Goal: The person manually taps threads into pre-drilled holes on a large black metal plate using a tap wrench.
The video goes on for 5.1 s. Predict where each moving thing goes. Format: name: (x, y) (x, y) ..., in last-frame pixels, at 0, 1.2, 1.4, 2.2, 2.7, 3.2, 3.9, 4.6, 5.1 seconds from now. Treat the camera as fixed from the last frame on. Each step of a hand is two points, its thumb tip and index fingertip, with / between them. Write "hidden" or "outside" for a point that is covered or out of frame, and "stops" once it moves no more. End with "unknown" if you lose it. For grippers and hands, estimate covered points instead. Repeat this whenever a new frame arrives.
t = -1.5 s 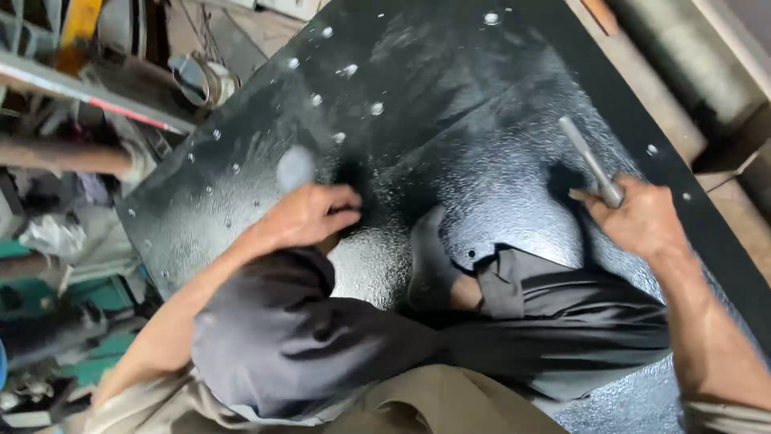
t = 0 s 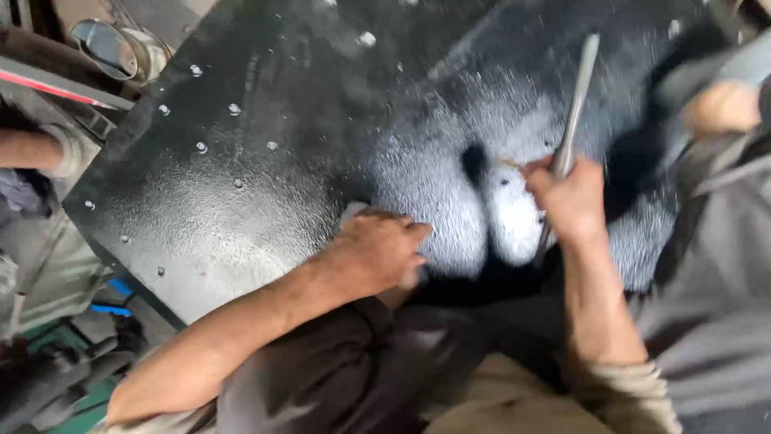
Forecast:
steel tap wrench with tap: (560, 169) (576, 161) (563, 165) (582, 137) (581, 154) (578, 144) (573, 147) (596, 136) (582, 156)
left hand: (422, 266)/(418, 239) (527, 189)/(521, 168) (545, 188)/(539, 176) (579, 191)/(577, 200) (534, 161)/(509, 139) (628, 121)/(643, 97) (505, 111)/(492, 91) (509, 199)/(523, 190) (653, 180)/(661, 158)
right hand: (529, 178)/(529, 179) (569, 159)/(567, 157) (563, 164)/(556, 157) (601, 122)/(622, 72) (583, 152)/(581, 155) (537, 175)/(540, 166) (611, 188)/(623, 179) (593, 103)/(606, 85) (565, 198)/(557, 204)

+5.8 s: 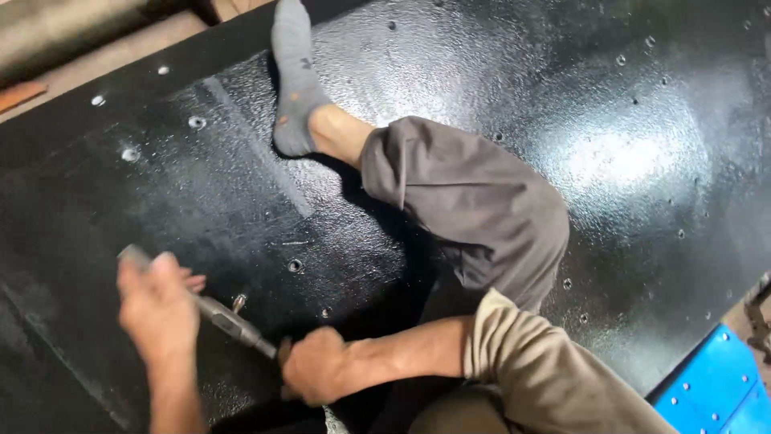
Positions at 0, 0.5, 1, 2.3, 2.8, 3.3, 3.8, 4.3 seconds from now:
steel tap wrench with tap: (235, 327) (230, 333) (288, 281) (244, 309) (242, 306) (237, 312) (213, 348) (230, 323)
left hand: (168, 257)/(149, 246) (254, 404)/(244, 396) (330, 235)/(319, 253) (162, 400)/(149, 384) outside outside (204, 394)/(163, 377) (228, 356)/(191, 321)
right hand: (296, 396)/(307, 378) (214, 300)/(214, 271) outside/(339, 428) (285, 263)/(290, 242) (294, 415)/(317, 375) (288, 416)/(281, 378) (243, 325)/(216, 319) (264, 302)/(211, 314)

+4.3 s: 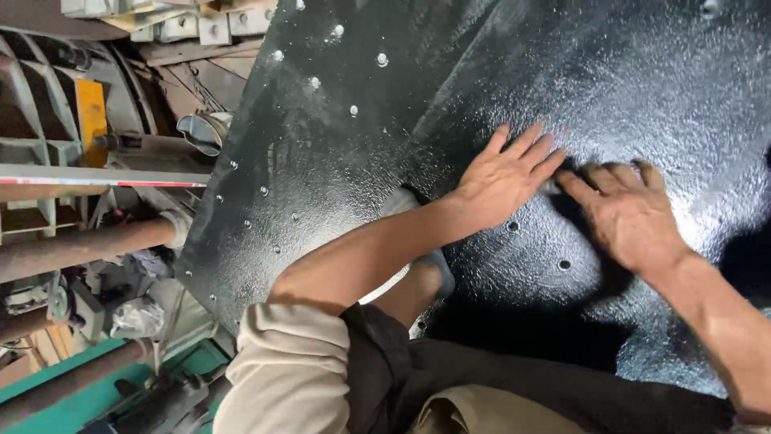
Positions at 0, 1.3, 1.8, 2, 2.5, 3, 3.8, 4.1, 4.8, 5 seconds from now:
steel tap wrench with tap: (564, 183) (569, 176) (569, 180) (572, 167) (550, 192) (563, 181) (649, 229) (651, 224) (628, 224) (631, 226)
left hand: (526, 192)/(561, 149) (574, 239)/(553, 209) (543, 344)/(535, 327) (550, 273)/(540, 262) (444, 206)/(447, 183) (496, 201)/(495, 179) (513, 258)/(497, 252) (542, 261)/(525, 257) (558, 256)/(552, 258) (573, 263)/(566, 259)
right hand: (593, 208)/(571, 164) (551, 177)/(573, 157) (581, 194)/(551, 192) (580, 171)/(621, 126) (562, 209)/(542, 205) (547, 192)/(573, 176) (634, 235)/(652, 222) (638, 235)/(651, 223) (619, 234)/(630, 214) (619, 238)/(629, 217)

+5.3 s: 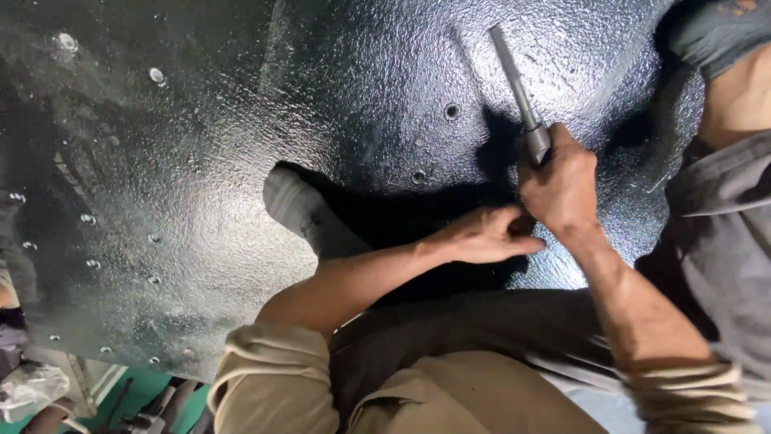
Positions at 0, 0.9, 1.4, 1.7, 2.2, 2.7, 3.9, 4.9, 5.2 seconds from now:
steel tap wrench with tap: (542, 157) (554, 161) (549, 159) (547, 154) (551, 163) (541, 165) (540, 167) (551, 171) (544, 169)
left hand: (537, 245)/(528, 228) (506, 231)/(496, 233) (491, 109)/(487, 108) (571, 81)/(560, 89) (538, 235)/(516, 225) (455, 167)/(432, 173) (444, 131)/(431, 99) (650, 43)/(634, 36) (634, 245)/(633, 206)
right hand: (522, 158)/(541, 152) (566, 164)/(558, 162) (530, 162)/(543, 150) (515, 163)/(530, 157) (570, 172)/(562, 110) (564, 183)/(609, 178) (588, 226)/(592, 194) (502, 246)/(535, 218) (556, 199)/(543, 178)

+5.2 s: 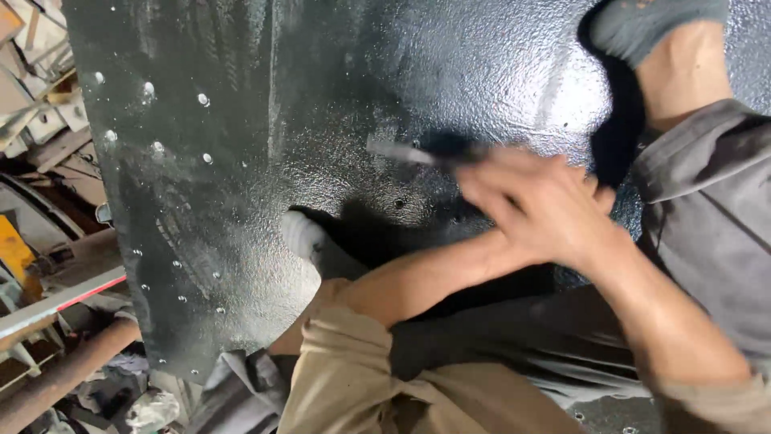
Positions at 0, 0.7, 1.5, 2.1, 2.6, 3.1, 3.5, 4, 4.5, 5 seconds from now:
left hand: (607, 238)/(597, 198) (609, 103)/(598, 57) (438, 98)/(434, 71) (493, 271)/(490, 272) (430, 95)/(415, 50) (678, 141)/(652, 132) (594, 61)/(598, 59) (394, 141)/(403, 137) (478, 290)/(480, 282) (450, 236)/(445, 224)
right hand: (476, 194)/(467, 177) (424, 295)/(438, 262) (491, 239)/(540, 222) (456, 140)/(453, 102) (538, 217)/(551, 223) (414, 200)/(415, 216) (443, 227)/(434, 227) (580, 187)/(618, 190) (387, 199)/(394, 195) (527, 139)/(542, 85)

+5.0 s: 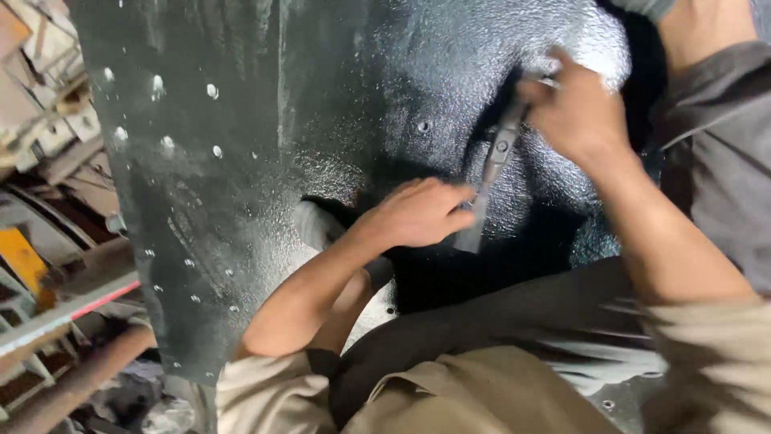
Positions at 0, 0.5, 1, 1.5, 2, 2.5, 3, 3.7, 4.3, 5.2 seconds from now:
steel tap wrench with tap: (502, 146) (497, 157) (500, 152) (501, 144) (497, 149) (497, 148) (507, 142) (517, 153) (507, 132) (504, 161)
left hand: (466, 215)/(459, 205) (448, 121)/(444, 96) (430, 130)/(426, 109) (448, 154)/(444, 129) (442, 146)/(435, 126) (459, 174)/(450, 153) (453, 183)/(445, 177) (394, 134)/(392, 131) (397, 104)/(393, 97) (325, 190)/(318, 177)
right hand: (538, 111)/(549, 55) (493, 130)/(520, 138) (523, 194)/(541, 158) (526, 153)/(506, 133) (500, 166)/(473, 138) (511, 155)/(552, 131) (496, 147)/(506, 138) (515, 155)/(492, 156) (506, 141)/(494, 137) (496, 187)/(503, 186)

